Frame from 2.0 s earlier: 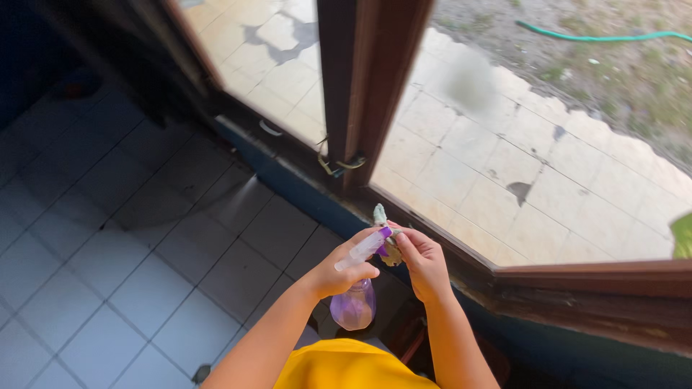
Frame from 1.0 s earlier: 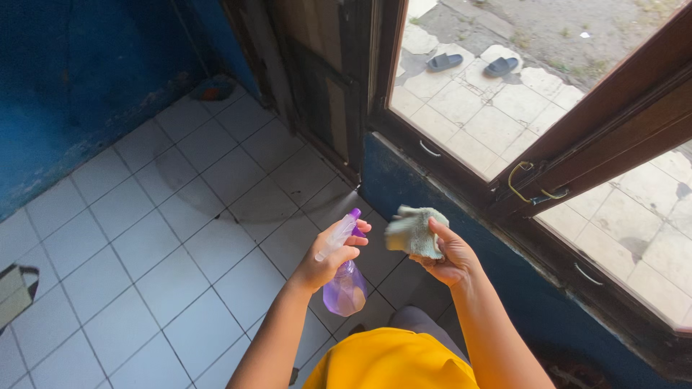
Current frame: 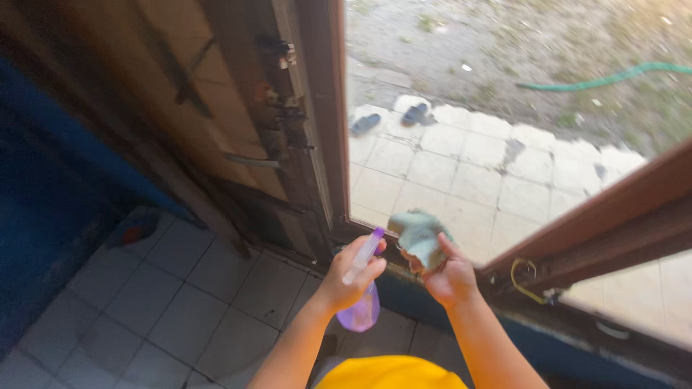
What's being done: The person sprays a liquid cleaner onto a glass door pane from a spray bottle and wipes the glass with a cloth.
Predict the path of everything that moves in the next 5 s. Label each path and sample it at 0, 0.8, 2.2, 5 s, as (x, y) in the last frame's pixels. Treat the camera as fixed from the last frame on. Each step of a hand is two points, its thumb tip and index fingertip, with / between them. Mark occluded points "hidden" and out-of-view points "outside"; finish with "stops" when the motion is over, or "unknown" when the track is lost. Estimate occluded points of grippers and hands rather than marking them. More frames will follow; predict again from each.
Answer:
purple spray bottle: (358, 298) (352, 194) (375, 208) (238, 175)
pale green cloth: (419, 238) (558, 151) (540, 191) hidden
left hand: (379, 264)/(380, 246) (396, 151)/(396, 149) (417, 175)/(419, 167) (260, 136)/(269, 134)
right hand: (442, 231)/(420, 220) (519, 180)/(550, 144) (475, 207)/(515, 178) unknown

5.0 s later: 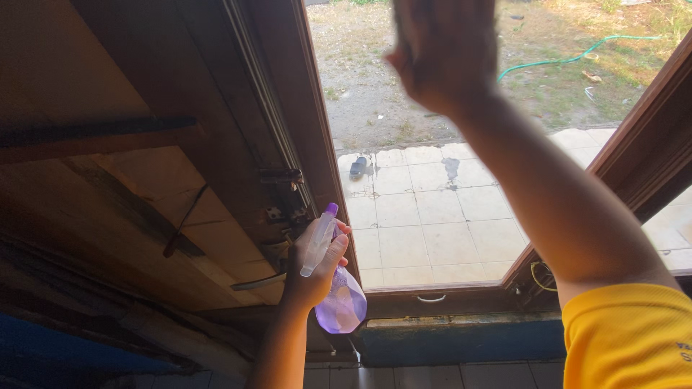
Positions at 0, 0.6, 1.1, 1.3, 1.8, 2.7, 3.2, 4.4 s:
purple spray bottle: (337, 285) (373, 284) (452, 246) (467, 231) (473, 194) (426, 125) (367, 168) (309, 208)
pale green cloth: hidden (445, 197) outside (598, 119) outside (593, 73) hidden hidden
left hand: (345, 237)/(345, 232) (388, 234)/(388, 228) (478, 195)/(473, 186) (493, 177)/(487, 168) (499, 138)/(490, 128) (453, 39)/(441, 31) (386, 98)/(384, 96) (315, 140)/(324, 135)

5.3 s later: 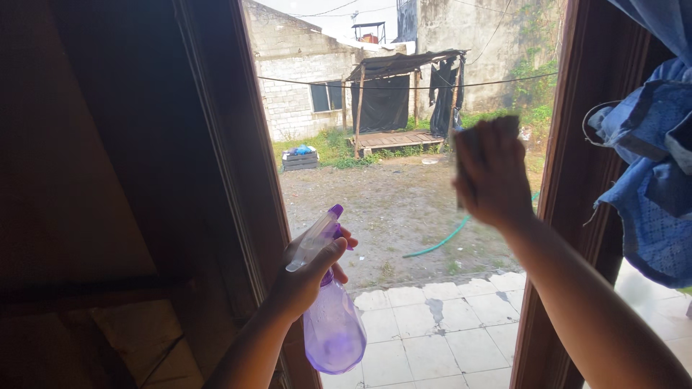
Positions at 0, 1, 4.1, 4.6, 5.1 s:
purple spray bottle: (332, 304) (410, 164) (235, 152) (306, 166) (348, 193)
pale green cloth: (487, 146) (485, 152) hidden hidden (540, 48)
left hand: (339, 243)/(347, 238) (425, 88)/(415, 58) (241, 60)/(252, 56) (322, 77)/(320, 56) (368, 110)/(363, 102)

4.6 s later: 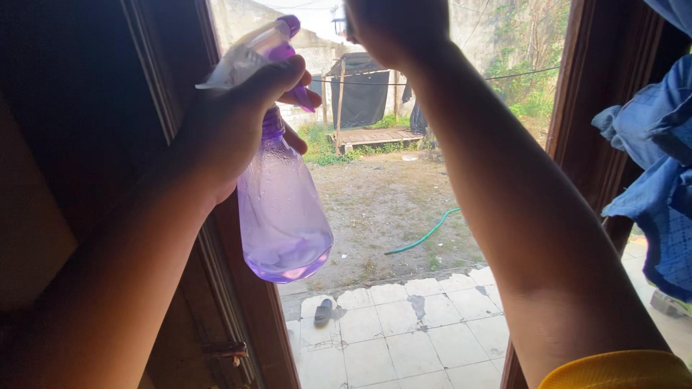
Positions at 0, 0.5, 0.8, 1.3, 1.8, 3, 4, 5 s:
purple spray bottle: (279, 168) (326, 197) (360, 202) (342, 243) (309, 337) outside outside outside
pale green cloth: hidden (528, 40) (515, 194) (516, 82) (460, 41) (278, 92) (425, 120) (564, 197)
left hand: (293, 67)/(293, 43) (347, 105)/(342, 96) (379, 119)/(375, 123) (359, 164)/(351, 139) (330, 256)/(339, 248) (218, 337)/(244, 321) (334, 367)/(344, 349) (442, 348)/(438, 332)
right hand: outside/(364, 21) (501, 54)/(521, 14) (482, 212)/(499, 171) (480, 114)/(507, 62) (434, 69)/(436, 48) (265, 150)/(244, 113) (391, 161)/(399, 110) (529, 228)/(547, 186)

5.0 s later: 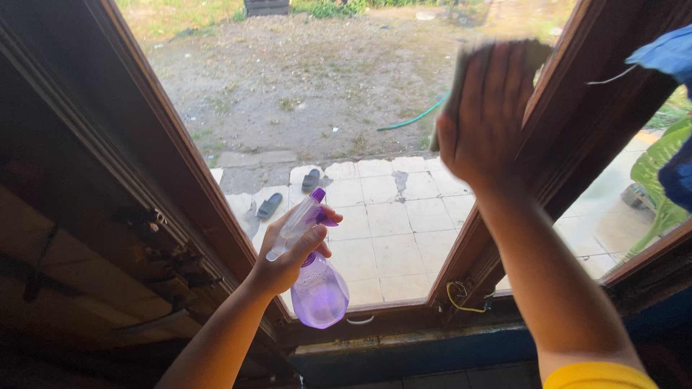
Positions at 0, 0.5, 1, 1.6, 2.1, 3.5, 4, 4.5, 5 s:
purple spray bottle: (317, 274) (326, 304) (300, 310) (256, 341) (232, 349) (324, 326) (321, 324) (300, 339) (278, 342)
pale green cloth: (492, 76) (447, 221) (429, 79) (317, 229) (283, 166) (409, 254) (452, 128) (399, 238) (361, 197)
left hand: (321, 231)/(331, 218) (336, 264)/(336, 257) (300, 263)/(304, 258) (255, 288)/(258, 279) (233, 303)/(239, 296) (339, 282)/(340, 278) (336, 281)/(337, 278) (312, 289)/(307, 293) (288, 297)/(287, 298)
right hand: (446, 114)/(479, 62) (421, 234)/(443, 211) (412, 80)/(435, 22) (308, 254)/(291, 231) (264, 199)/(267, 161) (387, 265)/(411, 242) (422, 160)/(451, 118) (380, 253)/(396, 231) (336, 220)/(336, 192)

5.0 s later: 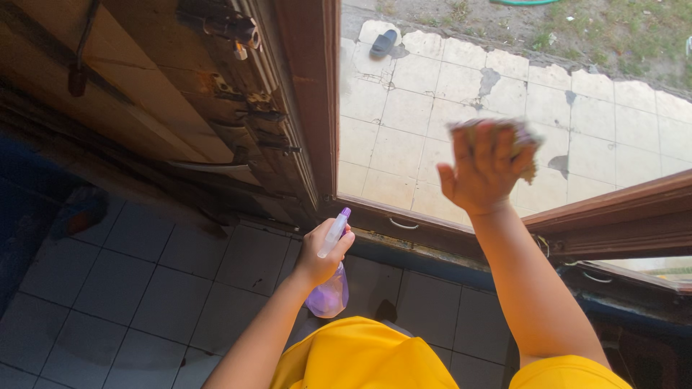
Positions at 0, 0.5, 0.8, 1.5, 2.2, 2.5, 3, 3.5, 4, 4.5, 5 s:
purple spray bottle: (328, 281) (325, 286) (314, 282) (298, 278) (325, 266) (330, 269) (299, 266) (326, 258) (324, 260) (299, 267) (310, 263)
pale green cloth: (497, 143) (408, 195) (419, 171) (389, 181) (534, 175) (494, 195) (386, 165) (464, 212) (450, 184) (377, 197) (394, 166)
left hand: (350, 235)/(348, 234) (349, 240)/(345, 234) (337, 239)/(335, 236) (321, 238)/(319, 234) (350, 232)/(350, 225) (359, 239)/(358, 231) (322, 237)/(323, 228) (354, 229)/(354, 219) (340, 223)/(340, 216) (315, 234)/(316, 227) (325, 232)/(326, 223)
right hand: (442, 162)/(460, 122) (389, 209)/(376, 190) (389, 190)/(379, 163) (367, 199)/(360, 174) (505, 185)/(561, 181) (531, 206)/(553, 215) (388, 167)/(424, 167) (497, 224)/(494, 207) (428, 193)/(468, 187) (357, 217)/(352, 192) (365, 179)/(368, 157)

